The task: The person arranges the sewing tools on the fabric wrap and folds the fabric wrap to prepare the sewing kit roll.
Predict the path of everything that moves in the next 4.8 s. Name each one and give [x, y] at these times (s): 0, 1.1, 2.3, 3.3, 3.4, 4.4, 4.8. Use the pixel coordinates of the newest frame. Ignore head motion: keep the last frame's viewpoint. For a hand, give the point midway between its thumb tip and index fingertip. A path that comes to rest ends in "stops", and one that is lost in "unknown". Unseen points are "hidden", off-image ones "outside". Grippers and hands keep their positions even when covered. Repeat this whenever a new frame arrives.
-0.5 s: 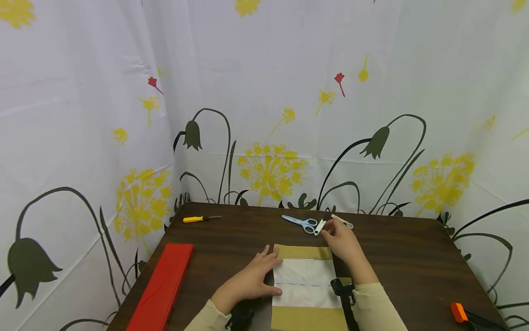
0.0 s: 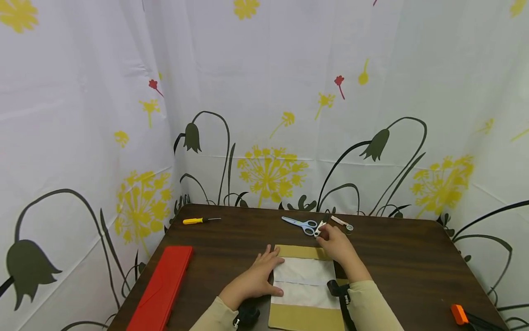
white thread snips with black blades: [320, 227] [325, 226] [311, 224] [298, 246] [298, 248] [297, 254] [296, 256]
right hand: [307, 232] [315, 232] [312, 229] [299, 237] [298, 238] [296, 241] [294, 243]

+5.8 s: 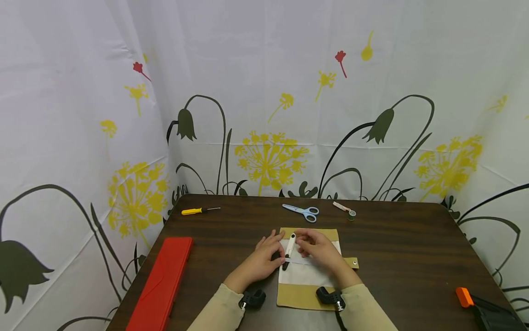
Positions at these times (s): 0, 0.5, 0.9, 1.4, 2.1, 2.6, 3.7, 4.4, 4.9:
white thread snips with black blades: [289, 250] [287, 257] stops
small spool of green thread: [352, 214] [352, 214] [352, 214] [352, 214] [352, 214] [352, 214] [352, 214] [349, 215] [333, 218]
left hand: [274, 258] [274, 257] [274, 257] [274, 251] [272, 247] stops
right hand: [285, 236] [282, 241] [281, 243] [281, 243] [298, 229] [341, 211] [339, 212] [336, 211] [323, 213]

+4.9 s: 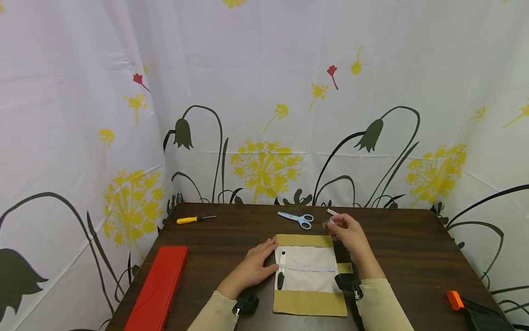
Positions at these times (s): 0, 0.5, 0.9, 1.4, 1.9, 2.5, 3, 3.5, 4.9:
small spool of green thread: [327, 224] [307, 236] [299, 244] [297, 251] [298, 249] [297, 251] [296, 253] [295, 258] [294, 261]
right hand: [318, 220] [299, 231] [290, 240] [289, 247] [290, 245] [289, 246] [288, 249] [286, 254] [284, 259]

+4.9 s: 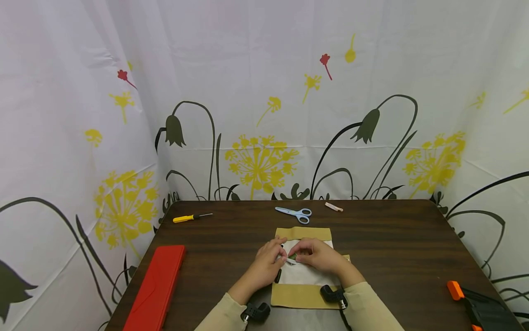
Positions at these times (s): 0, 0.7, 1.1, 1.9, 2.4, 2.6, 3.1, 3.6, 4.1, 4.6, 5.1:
right hand: [282, 255] [281, 255] [280, 258] [280, 260] [281, 257] [284, 251] [307, 226] [331, 208] [325, 204] [324, 208] [327, 208]

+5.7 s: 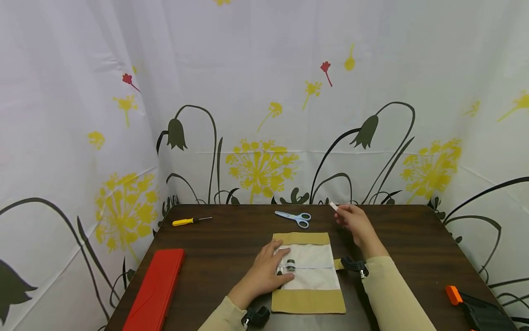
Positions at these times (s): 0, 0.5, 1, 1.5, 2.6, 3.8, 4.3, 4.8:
slim pink and white sewing tool: [336, 208] [319, 222] [307, 242] [308, 246] [307, 250] [305, 253] stops
right hand: [325, 208] [309, 221] [296, 239] [295, 243] [294, 245] [291, 251] stops

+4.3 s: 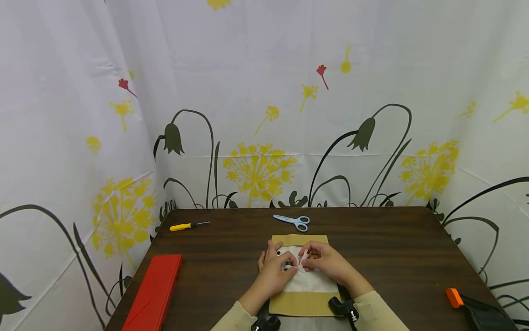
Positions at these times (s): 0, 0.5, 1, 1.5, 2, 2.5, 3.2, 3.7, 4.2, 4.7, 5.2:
slim pink and white sewing tool: [303, 258] [302, 259] [301, 261] [300, 267] stops
right hand: [290, 257] [288, 257] [288, 253] [288, 257] [288, 258] [288, 259] [288, 258] [290, 251] [296, 233] [296, 216] [291, 217]

